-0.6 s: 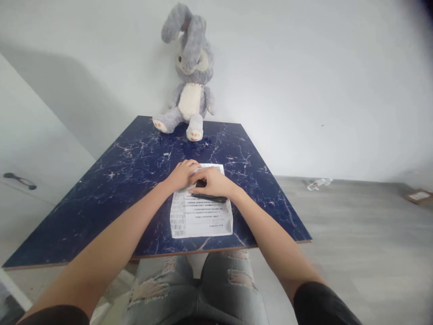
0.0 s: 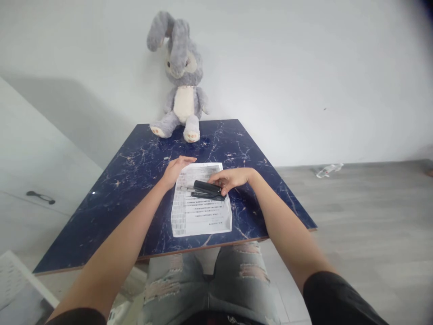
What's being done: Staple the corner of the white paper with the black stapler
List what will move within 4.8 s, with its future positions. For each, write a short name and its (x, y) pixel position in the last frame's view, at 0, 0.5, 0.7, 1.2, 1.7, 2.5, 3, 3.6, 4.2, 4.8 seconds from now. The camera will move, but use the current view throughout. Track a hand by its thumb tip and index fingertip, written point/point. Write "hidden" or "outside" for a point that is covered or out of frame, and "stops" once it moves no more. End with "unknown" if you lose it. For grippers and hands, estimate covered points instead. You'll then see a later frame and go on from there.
black stapler: (208, 190) (202, 181) (206, 166) (202, 163) (209, 173) (209, 178) (209, 178) (206, 178) (210, 172) (210, 172)
left hand: (185, 157)/(195, 162) (177, 151)/(189, 158) (175, 150)/(188, 156) (185, 155)/(192, 162) (172, 150)/(178, 151) (184, 159)/(185, 160) (168, 162)/(170, 163) (179, 156)/(182, 155) (198, 175)/(199, 172) (199, 176)/(200, 174)
right hand: (223, 198)/(207, 191) (208, 188)/(193, 178) (212, 170)/(196, 160) (211, 169)/(195, 165) (205, 177)/(209, 175) (208, 162)/(207, 162) (239, 156)/(238, 156) (203, 186)/(199, 176) (209, 176)/(208, 171) (209, 177)/(209, 172)

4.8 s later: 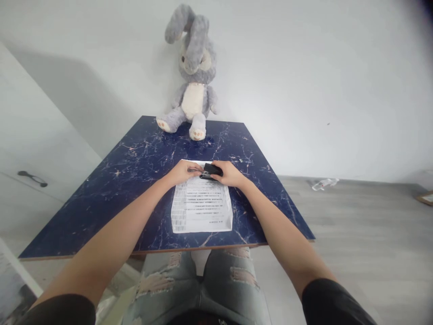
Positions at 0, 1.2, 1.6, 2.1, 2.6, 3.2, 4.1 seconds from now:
white printed paper: (202, 196) (205, 201) (241, 201) (198, 198) (187, 199) (207, 200) (206, 206)
black stapler: (212, 172) (199, 185) (241, 186) (195, 184) (184, 185) (204, 186) (230, 156)
left hand: (202, 174)/(203, 173) (184, 151)/(188, 156) (182, 149)/(186, 155) (133, 145)/(144, 150) (133, 148)/(142, 151) (191, 167)/(192, 165) (205, 167)/(204, 172)
right hand: (212, 176)/(212, 172) (199, 190)/(197, 184) (246, 170)/(240, 165) (188, 168)/(188, 159) (183, 170)/(181, 159) (203, 169)/(203, 171) (234, 148)/(236, 138)

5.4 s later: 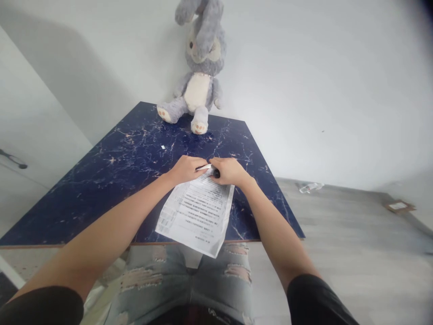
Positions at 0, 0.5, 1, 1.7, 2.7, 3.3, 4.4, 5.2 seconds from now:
white printed paper: (199, 208) (199, 191) stops
black stapler: (215, 172) (229, 159) (208, 179) (210, 177) (208, 173) (208, 155) (208, 166) (208, 172)
left hand: (207, 167)/(205, 170) (189, 154)/(186, 161) (194, 162)/(193, 158) (193, 160)/(192, 156) (185, 142)/(190, 147) (196, 150)/(199, 150) (183, 139)/(183, 134) (209, 166)/(211, 156)
right hand: (213, 177)/(211, 169) (218, 154)/(220, 149) (198, 174)/(198, 174) (213, 185)/(207, 177) (211, 180)/(202, 170) (218, 160)/(203, 152) (206, 170)/(209, 168) (210, 159)/(211, 151)

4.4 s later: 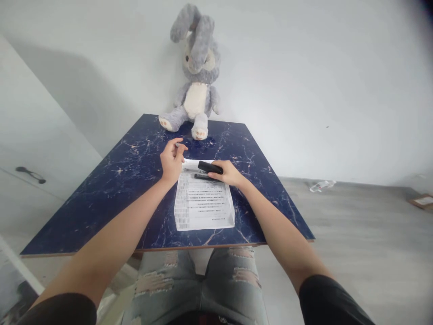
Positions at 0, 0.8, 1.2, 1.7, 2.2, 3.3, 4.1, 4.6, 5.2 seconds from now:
small silver strip of staples: (166, 155) (166, 155) (173, 154) (181, 154) (191, 153) hidden hidden hidden hidden
left hand: (184, 146)/(184, 142) (211, 170)/(211, 161) (172, 154)/(168, 153) (183, 150)/(186, 147) (194, 155)/(193, 151) (199, 159)/(196, 157) (203, 173)/(201, 169) stops
right hand: (208, 174)/(211, 172) (210, 164)/(211, 156) (236, 159)/(238, 158) (242, 160)/(236, 158) (220, 162)/(217, 158) (212, 173)/(210, 168) stops

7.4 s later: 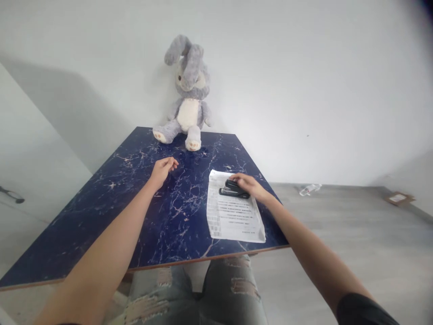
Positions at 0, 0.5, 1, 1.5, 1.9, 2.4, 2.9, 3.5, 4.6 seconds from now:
white printed paper: (232, 205) (208, 204) (179, 214) (208, 208) stops
black stapler: (234, 188) (211, 188) (181, 192) (208, 192) stops
left hand: (175, 159)/(177, 166) (126, 150)/(130, 162) (119, 151)/(121, 166) (175, 170)/(160, 179) (175, 168)/(163, 179) (172, 164)/(164, 176) (172, 165)/(174, 175) (170, 180)/(165, 180) (169, 186)/(162, 182)
right hand: (235, 183)/(230, 180) (199, 177)/(195, 168) (171, 181)/(164, 172) (218, 165)/(225, 174) (222, 165)/(232, 173) (224, 165)/(231, 173) stops

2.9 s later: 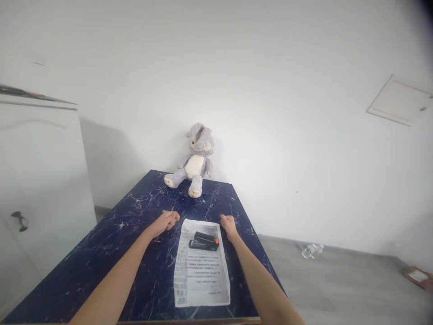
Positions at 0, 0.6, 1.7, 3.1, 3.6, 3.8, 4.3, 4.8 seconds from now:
white printed paper: (202, 260) (202, 260) (202, 260) (203, 257) (200, 244) (200, 244) (197, 241) (194, 244)
black stapler: (204, 242) (204, 242) (204, 242) (223, 218) (227, 222) (225, 229) (223, 237) (220, 236)
left hand: (178, 212)/(177, 220) (173, 225)/(169, 224) (172, 231)/(166, 226) (189, 220)/(190, 220) (188, 212)/(185, 211) stops
right hand: (221, 215)/(227, 224) (222, 215)/(229, 225) (223, 216)/(229, 227) (220, 214)/(219, 212) (229, 228)/(223, 218) (227, 233)/(219, 225) (221, 244)/(217, 235) (217, 241)/(218, 240)

